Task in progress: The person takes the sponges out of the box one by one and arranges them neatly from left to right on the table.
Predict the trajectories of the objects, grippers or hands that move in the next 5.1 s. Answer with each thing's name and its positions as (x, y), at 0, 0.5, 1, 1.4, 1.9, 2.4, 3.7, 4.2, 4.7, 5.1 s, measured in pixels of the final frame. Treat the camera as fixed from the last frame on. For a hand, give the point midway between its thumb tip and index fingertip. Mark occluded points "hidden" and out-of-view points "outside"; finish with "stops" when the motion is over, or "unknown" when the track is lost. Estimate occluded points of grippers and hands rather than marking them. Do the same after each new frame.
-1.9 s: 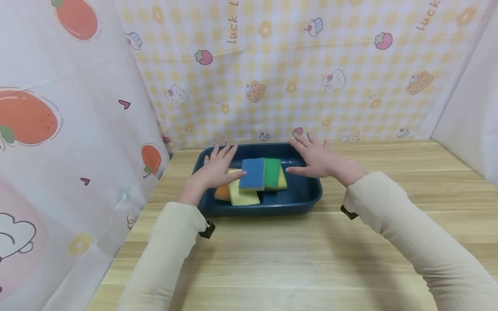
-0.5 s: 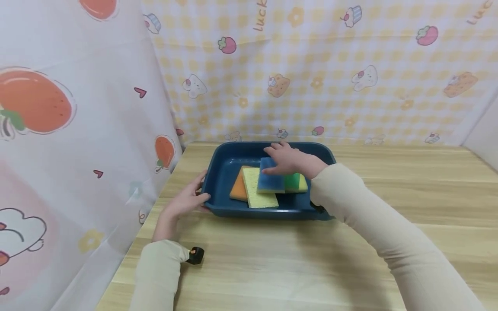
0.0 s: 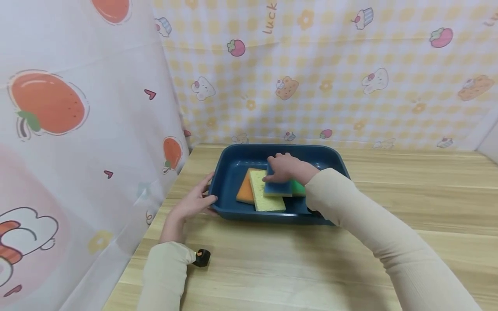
blue-topped sponge: (278, 180) (278, 182) (279, 180) (279, 177) (267, 199) (262, 210) (250, 261) (245, 261) stops
right hand: (263, 170) (264, 172) (264, 169) (262, 163) (248, 183) (243, 195) (231, 245) (230, 246) (231, 245) (237, 241)

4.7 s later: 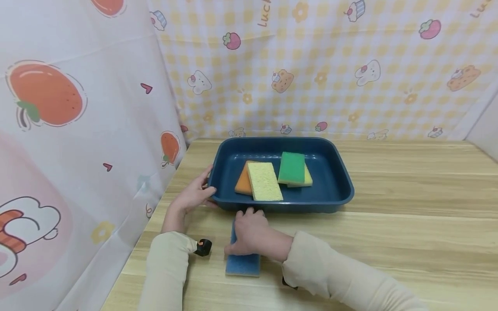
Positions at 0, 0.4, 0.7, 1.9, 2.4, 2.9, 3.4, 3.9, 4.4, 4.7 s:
green-topped sponge: (292, 168) (292, 168) (292, 168) (292, 168) (292, 168) (286, 168) (285, 168) (286, 167) (285, 171) (285, 178)
right hand: (230, 235) (236, 231) (245, 220) (280, 157) (281, 154) (281, 160) (280, 161) (279, 157) (278, 162) (278, 168)

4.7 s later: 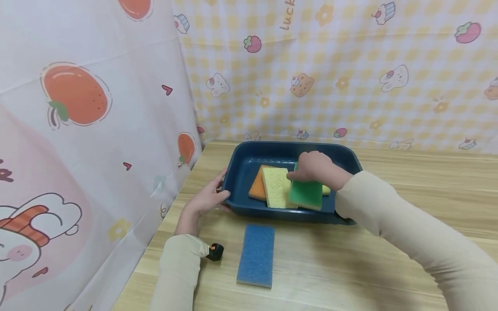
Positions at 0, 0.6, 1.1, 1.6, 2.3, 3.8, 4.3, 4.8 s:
green-topped sponge: (307, 187) (303, 207) (308, 223) (307, 241) (303, 259) (296, 261) stops
right hand: (294, 174) (289, 191) (292, 205) (287, 219) (283, 234) (281, 241) (283, 243) (279, 194)

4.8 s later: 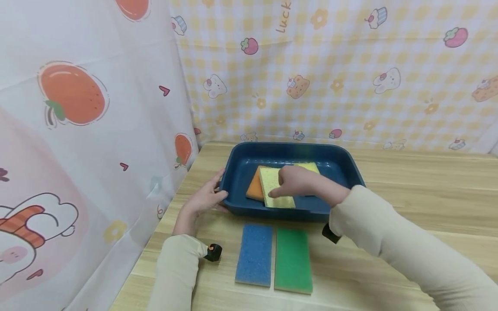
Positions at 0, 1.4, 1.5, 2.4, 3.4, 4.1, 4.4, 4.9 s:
large pale yellow textured sponge: (276, 188) (277, 187) (277, 187) (278, 188) (290, 181) (310, 189) (316, 196) (332, 217)
right hand: (277, 193) (261, 175) (261, 176) (262, 178) (274, 165) (292, 175) (299, 181) (309, 195)

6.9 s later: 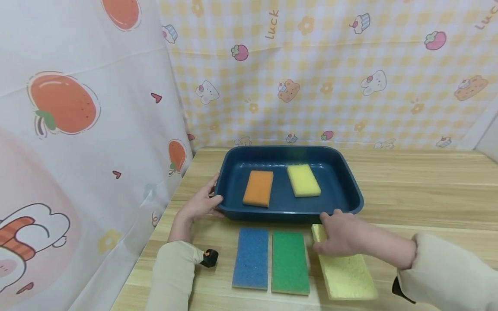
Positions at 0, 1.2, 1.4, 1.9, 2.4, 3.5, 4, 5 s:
large pale yellow textured sponge: (343, 263) (333, 268) stops
right hand: (317, 235) (312, 243) (312, 243) (313, 241) (314, 229) (288, 164) (289, 164) (290, 171)

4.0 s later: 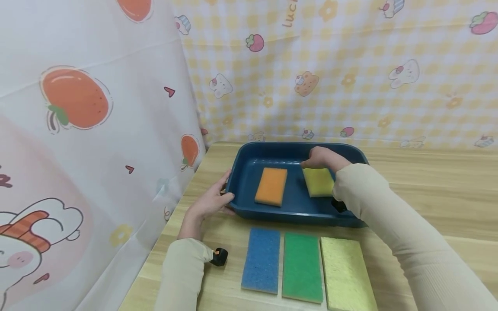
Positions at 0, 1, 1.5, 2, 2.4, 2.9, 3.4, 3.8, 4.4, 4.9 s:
small yellow sponge: (319, 181) (317, 181) (317, 180) (320, 177) (322, 175) (325, 177) (329, 181) (339, 187) (353, 200) (362, 209)
right hand: (304, 162) (305, 170) (305, 169) (307, 163) (309, 162) (311, 165) (313, 167) (323, 172) (333, 182) (341, 190)

